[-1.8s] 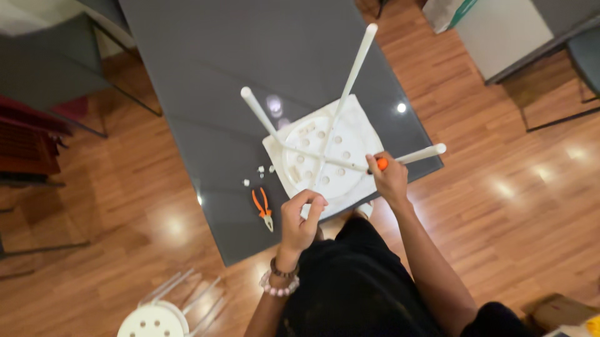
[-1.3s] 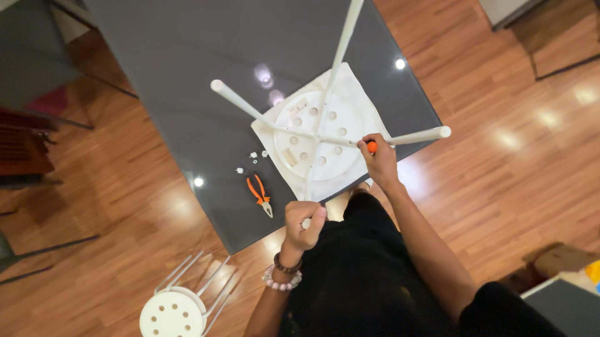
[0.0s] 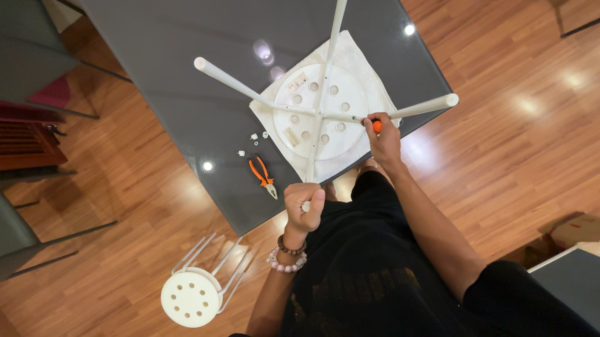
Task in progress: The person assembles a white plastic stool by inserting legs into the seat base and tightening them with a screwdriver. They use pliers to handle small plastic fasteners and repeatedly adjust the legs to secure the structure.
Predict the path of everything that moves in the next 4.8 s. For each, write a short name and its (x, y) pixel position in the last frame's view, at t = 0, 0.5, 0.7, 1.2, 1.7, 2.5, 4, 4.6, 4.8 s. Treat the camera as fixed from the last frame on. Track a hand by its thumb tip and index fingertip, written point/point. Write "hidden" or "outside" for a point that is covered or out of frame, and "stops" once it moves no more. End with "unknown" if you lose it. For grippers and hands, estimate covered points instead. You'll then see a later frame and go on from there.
orange and black screwdriver: (374, 125) (364, 114) hidden hidden hidden hidden hidden hidden hidden
left hand: (321, 189)/(314, 203) (322, 189)/(316, 204) (322, 189)/(320, 204) (322, 190)/(318, 205) (320, 189)/(312, 204) (321, 193)/(310, 206) (316, 192)/(310, 206) (308, 200)/(305, 207) (307, 196)/(304, 202)
right hand: (367, 121)/(370, 118) (354, 112)/(365, 110) (349, 110)/(365, 113) (351, 110)/(362, 111) (352, 123)/(360, 120) (351, 119)/(363, 120) (349, 117)/(362, 116) (352, 133)/(353, 121) (348, 130)/(352, 128)

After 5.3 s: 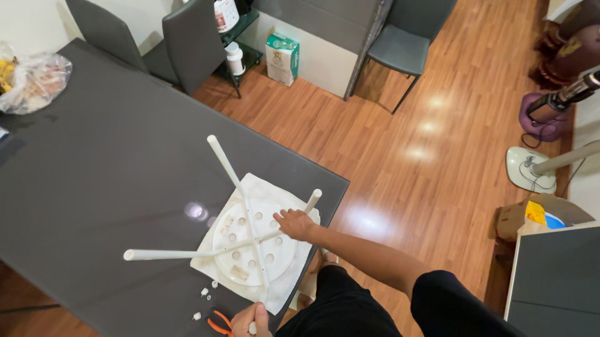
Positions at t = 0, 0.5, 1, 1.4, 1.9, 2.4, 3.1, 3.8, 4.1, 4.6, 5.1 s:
left hand: (260, 306)/(262, 316) (259, 303)/(263, 314) (256, 303)/(259, 315) (256, 302)/(259, 312) (255, 301)/(258, 310) (255, 301)/(257, 308) (258, 297)/(259, 301) (265, 287)/(273, 301) stops
right hand: (279, 229)/(277, 219) (279, 230)/(272, 223) (280, 227)/(277, 220) (279, 228)/(274, 218) (275, 229)/(271, 221) (280, 224)/(276, 216) (280, 227)/(273, 217) (274, 210)/(273, 202) (275, 212)/(270, 203) (277, 211)/(270, 201) (278, 207)/(278, 197)

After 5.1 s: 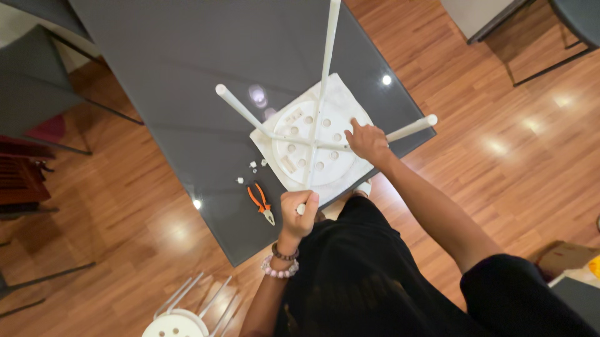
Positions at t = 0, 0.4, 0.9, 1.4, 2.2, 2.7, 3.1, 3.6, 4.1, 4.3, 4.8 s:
right hand: (348, 136)/(353, 127) (349, 131)/(355, 124) (352, 137)/(352, 124) (351, 134)/(348, 124) (347, 132)/(349, 127) (346, 138)/(347, 128) (346, 135)/(347, 129) (347, 134)/(349, 127) (345, 134)/(346, 122) (339, 138)/(346, 128) (338, 129)/(348, 130)

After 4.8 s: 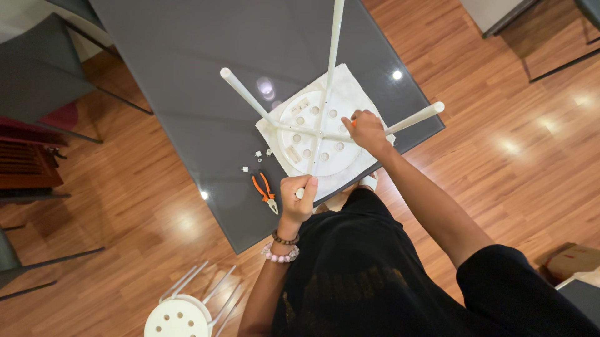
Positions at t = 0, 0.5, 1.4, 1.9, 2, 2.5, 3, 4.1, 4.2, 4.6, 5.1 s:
orange and black screwdriver: (353, 124) hidden hidden (357, 125) (358, 115) (354, 116) (344, 122) (348, 148) (347, 148) (345, 158) (341, 157)
left hand: (315, 179)/(310, 193) (313, 179)/(307, 194) (310, 177)/(305, 192) (313, 179)/(310, 191) (311, 183)/(308, 196) (286, 153)/(288, 146) (307, 144)/(308, 138) (300, 163)/(299, 160) (299, 163)/(298, 159) (294, 161)/(293, 158) (292, 160)/(291, 157)
right hand: (342, 121)/(352, 123) (348, 120)/(359, 121) (348, 120)/(349, 111) (349, 127)/(352, 112) (351, 128)/(354, 116) (357, 105)/(365, 97) (354, 108)/(360, 101) (341, 147)/(346, 143) (340, 149)/(346, 144) (344, 160)/(342, 152) (334, 162)/(337, 154)

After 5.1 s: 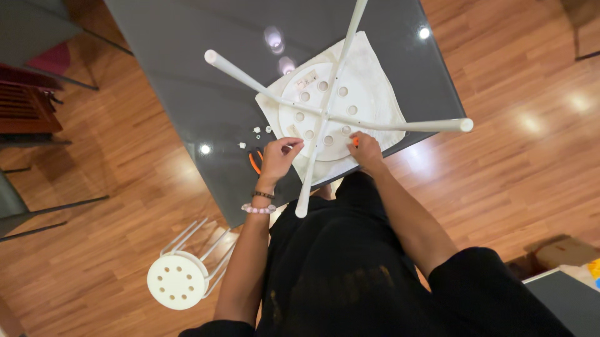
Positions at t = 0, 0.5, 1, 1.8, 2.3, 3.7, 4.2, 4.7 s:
orange and black screwdriver: (355, 142) (366, 153) (413, 176) (414, 209) (344, 245) (244, 218) (223, 192) (207, 189)
small white plastic spacer: hidden hidden (407, 140) (400, 173) (318, 261) (216, 233) (190, 199) (168, 186)
small dark screw: hidden (322, 137) (405, 190) (400, 230) hidden hidden hidden hidden
left hand: (301, 147)/(301, 142) (320, 144)/(322, 133) (400, 196)/(406, 179) (395, 233)/(391, 219) (310, 279)/(305, 267) (212, 239)/(205, 234) (191, 204)/(183, 194) (173, 188)/(172, 177)
right hand: (347, 146)/(351, 138) (341, 142)/(345, 129) (420, 139)/(398, 131) (413, 169)/(386, 162) (321, 254)/(308, 245) (228, 231)/(219, 220) (205, 198)/(199, 185) (194, 186)/(190, 168)

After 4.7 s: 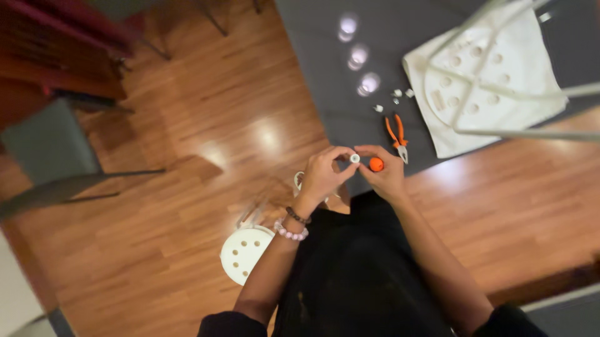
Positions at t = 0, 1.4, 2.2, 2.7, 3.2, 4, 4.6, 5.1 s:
orange and black screwdriver: (376, 165) (372, 149) (349, 160) (356, 154) (362, 145) (380, 138) (410, 129) (406, 133)
small white plastic spacer: (354, 158) (346, 120) (342, 115) (355, 107) hidden hidden hidden hidden
left hand: (356, 161)/(352, 151) (341, 125)/(341, 121) (339, 119)/(341, 111) (353, 129)/(354, 127) (361, 120)/(361, 119) (363, 118)/(364, 119) (386, 115)/(387, 114) (407, 139)/(405, 138)
right hand: (359, 162)/(358, 144) (364, 142)/(367, 146) (369, 151)/(353, 159) (377, 161)/(365, 161) (371, 149)/(374, 155) (374, 146)/(388, 148) (394, 137)/(408, 136) (413, 156)/(418, 155)

